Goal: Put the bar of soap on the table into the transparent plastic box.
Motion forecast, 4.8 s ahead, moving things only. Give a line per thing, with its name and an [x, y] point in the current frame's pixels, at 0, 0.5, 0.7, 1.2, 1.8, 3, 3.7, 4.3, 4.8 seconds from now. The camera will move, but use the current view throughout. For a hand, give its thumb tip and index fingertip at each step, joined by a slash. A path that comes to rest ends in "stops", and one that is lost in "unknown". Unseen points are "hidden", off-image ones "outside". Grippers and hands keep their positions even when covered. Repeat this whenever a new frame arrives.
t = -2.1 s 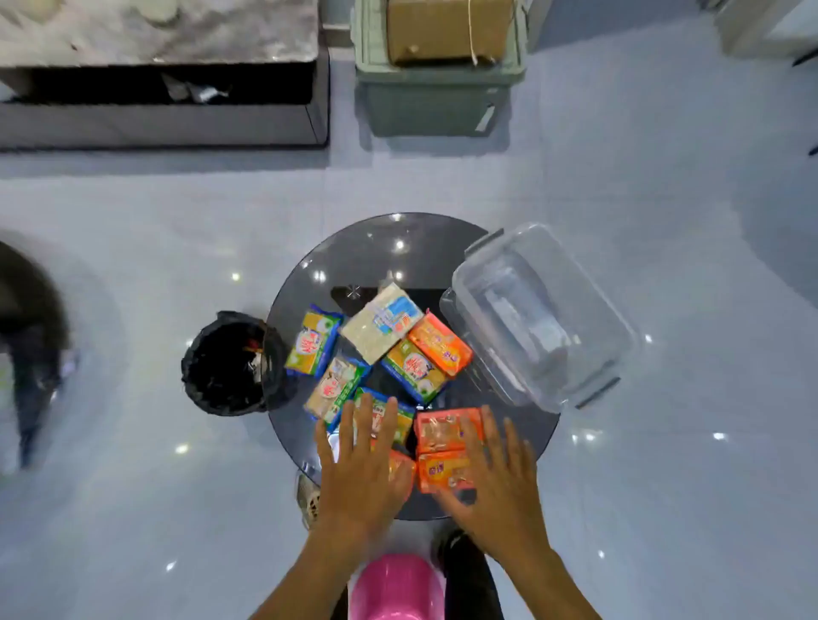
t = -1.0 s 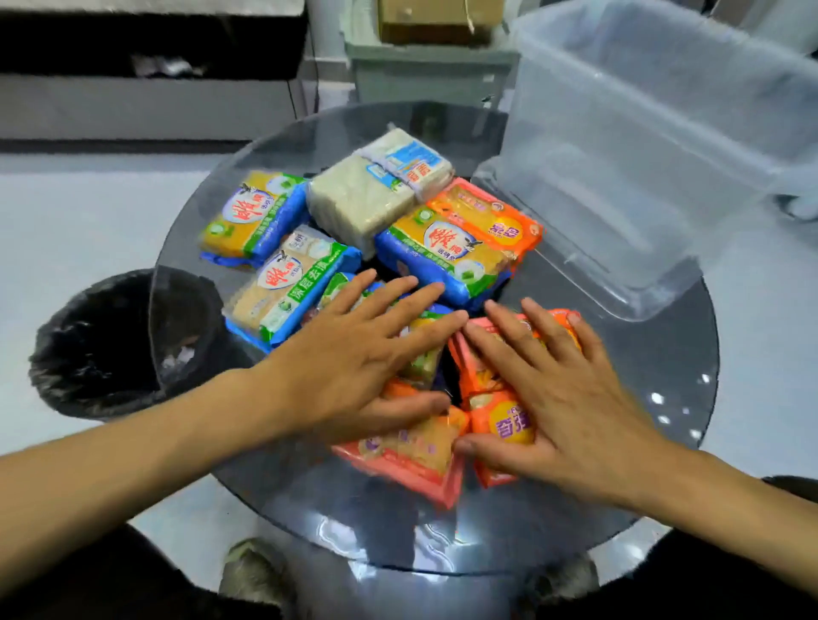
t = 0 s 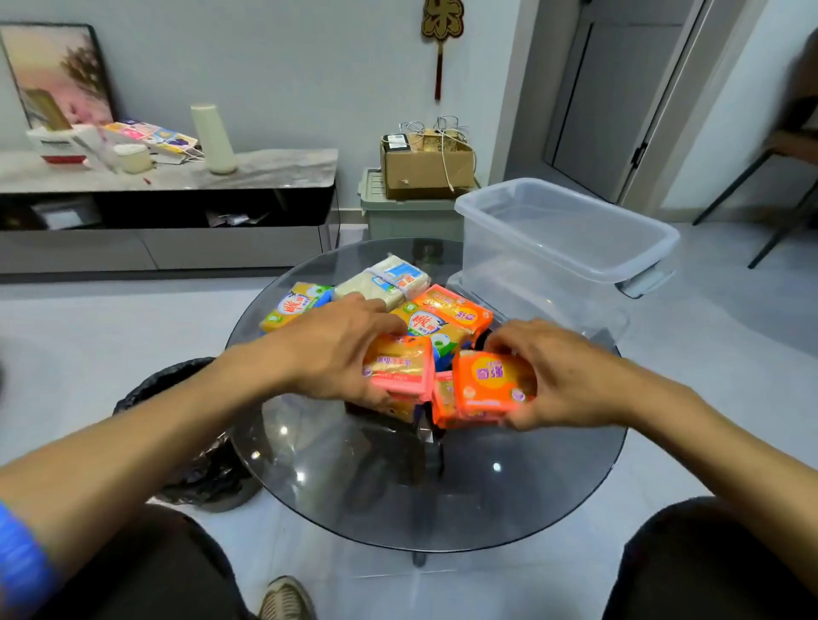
pinkish-orange wrapped soap bar: [399, 367] [529, 153] [544, 217] [519, 297] [537, 301] stops
orange wrapped soap bar: [493, 384] [589, 218] [575, 260] [578, 323] stops
orange wrapped soap bar with pink edge: [444, 400] [444, 400] [444, 400] [444, 400] [444, 400] [591, 193] [496, 289] stops
yellow soap bar in blue-green wrapper: [390, 408] [390, 408] [390, 408] [390, 408] [390, 408] [482, 149] [497, 153] [531, 255] [517, 235]
left hand: [396, 397]/[410, 330] [554, 165]/[511, 146] [583, 212]/[547, 203] [548, 293]/[521, 290] [550, 225]/[552, 221] [494, 167]/[471, 151] [512, 166]/[486, 151] [527, 270]/[513, 247] [415, 308]/[437, 297]
right hand: [500, 424]/[483, 357] [602, 240]/[576, 194] [603, 267]/[566, 243] [576, 309]/[552, 308] [574, 268]/[557, 265] [609, 214]/[575, 164] [530, 247]/[512, 230] [580, 280]/[564, 270] [484, 271]/[471, 269]

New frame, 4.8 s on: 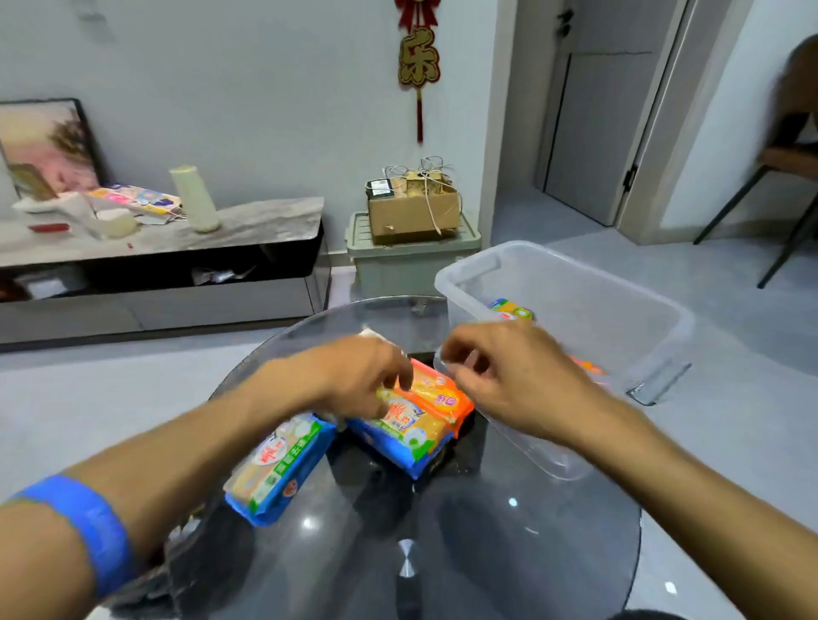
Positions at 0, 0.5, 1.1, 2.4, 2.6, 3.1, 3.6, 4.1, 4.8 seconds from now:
yellow soap bar in blue-green wrapper: [404, 428] [400, 445] [483, 401] [580, 380] stops
tan soap bar in light-blue wrapper: [279, 463] [279, 463] [316, 406] [520, 357] stops
yellow soap bar in blue-green wrapper: [271, 395] [271, 395] [271, 395] [271, 395] [266, 408] [260, 343] [518, 241] [513, 298] [504, 299]
slim orange wrapped soap bar: [436, 391] [436, 391] [436, 391] [436, 391] [410, 386] [400, 375] [562, 316] [528, 332] [537, 324]
large white soap pack with blue label: [374, 340] [374, 340] [374, 340] [374, 340] [374, 340] [374, 340] [374, 340] [374, 340] [362, 376]
left hand: [382, 407]/[409, 388] [379, 469]/[402, 408] [328, 451]/[301, 419] [381, 310]/[374, 300] [308, 416]/[279, 390] [275, 369]/[255, 364] [523, 272]/[494, 254] [503, 286]/[490, 290] [369, 396]/[354, 354]
right hand: [454, 373]/[440, 367] [414, 434]/[413, 414] [483, 444]/[476, 389] [468, 316]/[459, 302] [396, 390]/[401, 359] [392, 406]/[410, 363] [593, 331]/[554, 293] [546, 342]/[525, 319] [572, 353]/[540, 347]

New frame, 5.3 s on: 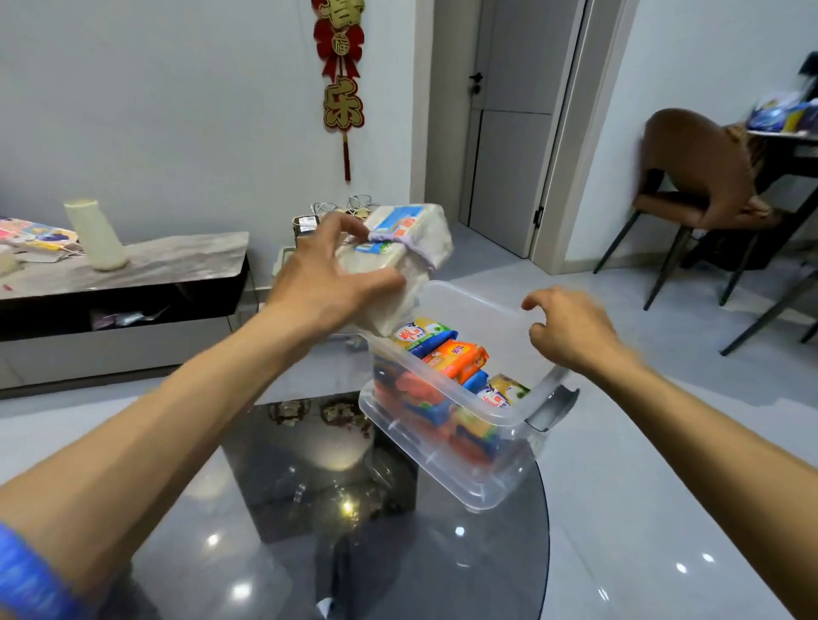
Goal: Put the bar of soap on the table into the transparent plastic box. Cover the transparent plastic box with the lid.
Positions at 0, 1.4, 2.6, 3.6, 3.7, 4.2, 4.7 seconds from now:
large white soap pack with blue label: [394, 260] [256, 468] stops
transparent plastic box: [463, 384] [399, 342] [264, 445] [299, 448] stops
transparent plastic lid: [450, 463] [450, 463] [432, 417] [244, 406] [253, 404] [278, 393] [287, 391]
left hand: [406, 277]/[376, 239] [328, 340]/[335, 351] [160, 440]/[170, 452] [172, 397]/[160, 372] [185, 401]/[184, 380] [186, 399]/[193, 419] [184, 395]/[202, 427]
right hand: [539, 321]/[523, 306] [496, 298]/[491, 304] [456, 446]/[471, 455] [336, 425]/[339, 423] [358, 408]/[348, 416] [392, 376]/[404, 395] [406, 366]/[420, 389]

